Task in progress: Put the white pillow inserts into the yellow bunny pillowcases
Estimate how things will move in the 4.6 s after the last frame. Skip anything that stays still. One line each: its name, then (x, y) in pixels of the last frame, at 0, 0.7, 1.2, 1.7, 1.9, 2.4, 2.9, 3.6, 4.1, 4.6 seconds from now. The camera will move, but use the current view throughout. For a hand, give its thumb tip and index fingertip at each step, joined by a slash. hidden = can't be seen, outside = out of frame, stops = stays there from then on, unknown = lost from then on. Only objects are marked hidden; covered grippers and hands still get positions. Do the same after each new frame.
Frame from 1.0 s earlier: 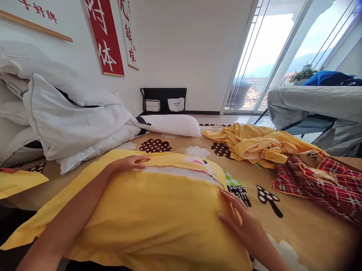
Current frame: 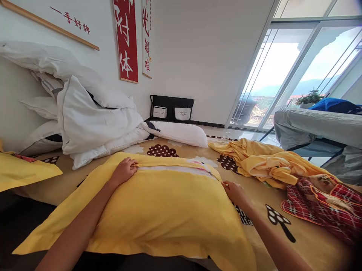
yellow bunny pillowcase: (158, 207) (135, 197) (129, 197) (129, 196) (133, 196) (138, 195) (139, 195) (139, 196) (140, 196) (136, 195)
white pillow insert: (173, 170) (168, 168) (166, 167) (167, 167) (167, 168) (169, 170) (167, 169) (165, 170) (166, 170) (169, 171)
left hand: (137, 167)/(139, 165) (200, 194)/(205, 188) (208, 180)/(207, 176) (214, 182)/(208, 182) unknown
right hand: (221, 180)/(220, 185) (205, 169)/(204, 172) (219, 166)/(216, 166) (219, 166)/(217, 165) (220, 166)/(217, 165) (218, 166)/(216, 160) (218, 165)/(215, 159) (222, 164)/(218, 159) stops

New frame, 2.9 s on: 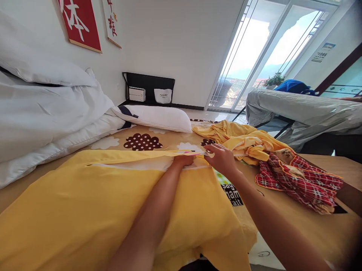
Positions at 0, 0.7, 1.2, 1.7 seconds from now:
left hand: (194, 158)/(193, 156) (197, 154)/(198, 148) (198, 152)/(199, 147) (205, 162)/(208, 155)

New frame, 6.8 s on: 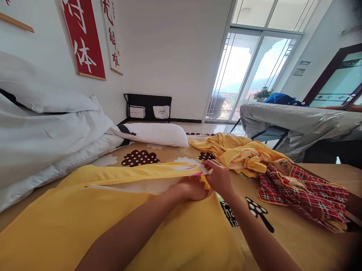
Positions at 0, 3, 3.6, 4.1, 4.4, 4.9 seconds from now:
yellow bunny pillowcase: (110, 211) (119, 204) (124, 211) (121, 211) (113, 213) (100, 218)
white pillow insert: (144, 186) (142, 183) (144, 193) (142, 195) (135, 193) (141, 191)
left hand: (208, 189)/(207, 187) (191, 182)/(202, 173) (206, 213)/(202, 193) (204, 216)/(202, 194) (193, 207)/(191, 200) (169, 212)/(160, 220)

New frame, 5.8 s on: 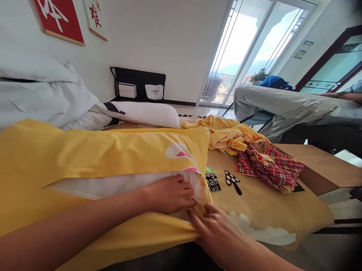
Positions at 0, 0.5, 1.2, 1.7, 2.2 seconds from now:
yellow bunny pillowcase: (110, 162) (112, 173) (110, 172) (110, 169) (111, 174)
white pillow insert: (122, 185) (127, 197) (124, 199) (115, 194) (130, 194)
left hand: (189, 207)/(192, 206) (198, 227)/(189, 228) (198, 218)/(200, 225) (193, 211)/(194, 210) (200, 206)/(192, 211)
right hand: (196, 236)/(194, 230) (207, 241)/(205, 243) (216, 242)/(216, 253) (210, 231)/(211, 242) (216, 236)/(217, 246)

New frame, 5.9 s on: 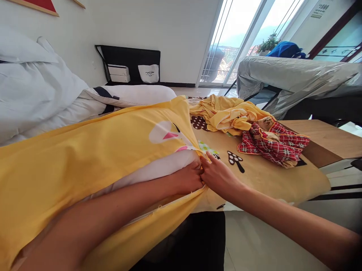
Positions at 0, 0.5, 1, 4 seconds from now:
yellow bunny pillowcase: (99, 166) (96, 168) (88, 180) (93, 168)
white pillow insert: (144, 173) (131, 180) (116, 217) (153, 165)
left hand: (199, 182)/(199, 183) (200, 165)/(205, 162) (188, 151)/(191, 146) (172, 181)/(181, 180)
right hand: (204, 176)/(206, 175) (207, 172)/(207, 172) (201, 162)/(204, 166) (201, 158)/(198, 161)

